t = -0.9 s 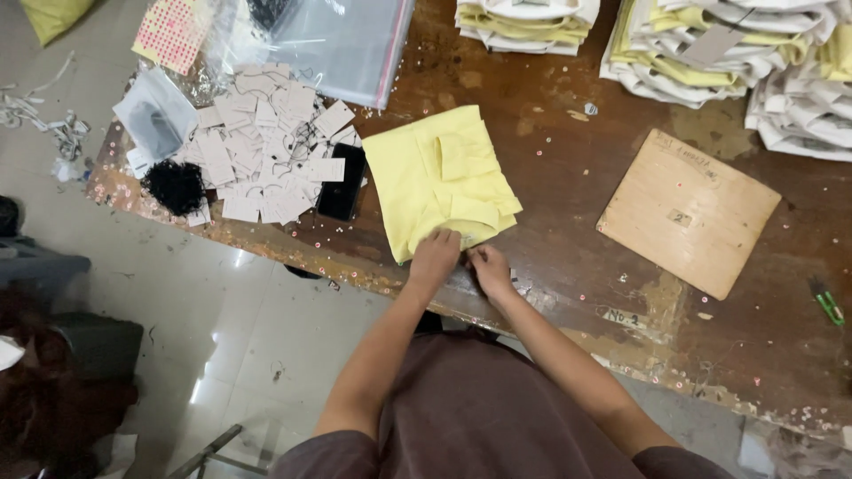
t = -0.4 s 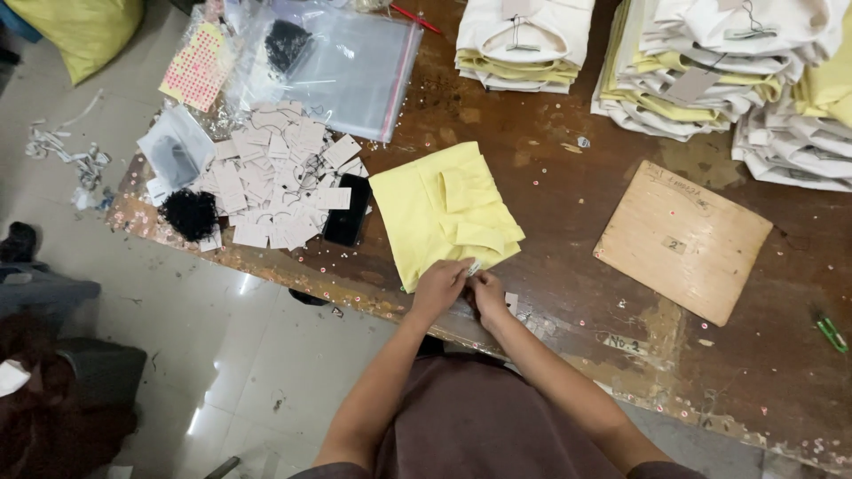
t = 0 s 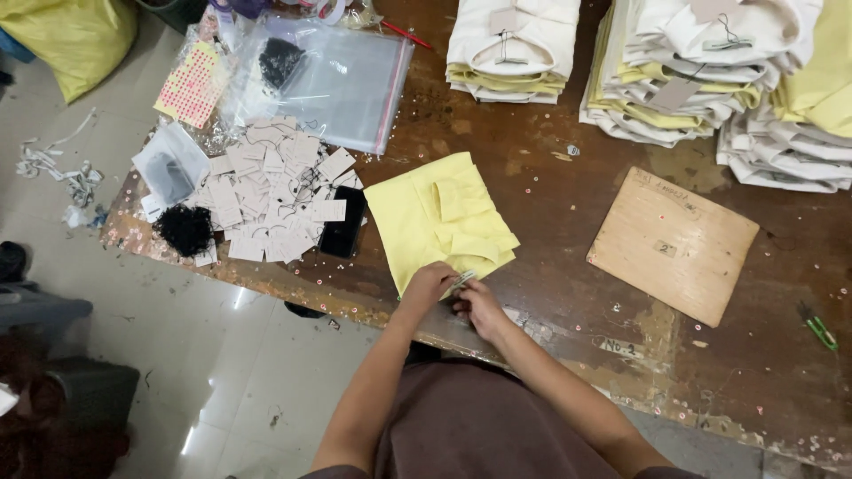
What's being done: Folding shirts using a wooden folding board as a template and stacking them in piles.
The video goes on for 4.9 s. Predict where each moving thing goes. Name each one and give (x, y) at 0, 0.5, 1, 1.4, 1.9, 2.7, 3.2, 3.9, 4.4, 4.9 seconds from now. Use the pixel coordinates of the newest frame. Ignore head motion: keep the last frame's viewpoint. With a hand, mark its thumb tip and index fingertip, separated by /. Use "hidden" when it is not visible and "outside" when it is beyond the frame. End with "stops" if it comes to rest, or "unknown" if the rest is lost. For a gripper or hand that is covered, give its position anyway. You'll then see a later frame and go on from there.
folded yellow shirt: (439, 222) (439, 222) (439, 222) (439, 222) (439, 222) (439, 222) (439, 222) (439, 222) (431, 218) (444, 201)
pale cardboard hang tag: (511, 315) (493, 310) (476, 305) (464, 303) (463, 310) (461, 309) (461, 310) (462, 311) (451, 265) (438, 217)
left hand: (454, 279)/(459, 276) (424, 258)/(426, 257) (434, 262)/(423, 241) (453, 277)/(452, 255) (451, 283)/(454, 258) (450, 279)/(457, 261) (452, 279)/(454, 259) (435, 284)/(433, 270) (411, 270)/(394, 271) (442, 220)/(420, 216)
right hand: (459, 292)/(455, 282) (460, 321)/(463, 312) (483, 294)/(491, 288) (466, 284)/(468, 287) (457, 282)/(456, 277) (462, 277)/(462, 274) (460, 279)/(457, 277) (465, 313)/(467, 308) (468, 206)/(469, 181) (476, 202)/(484, 196)

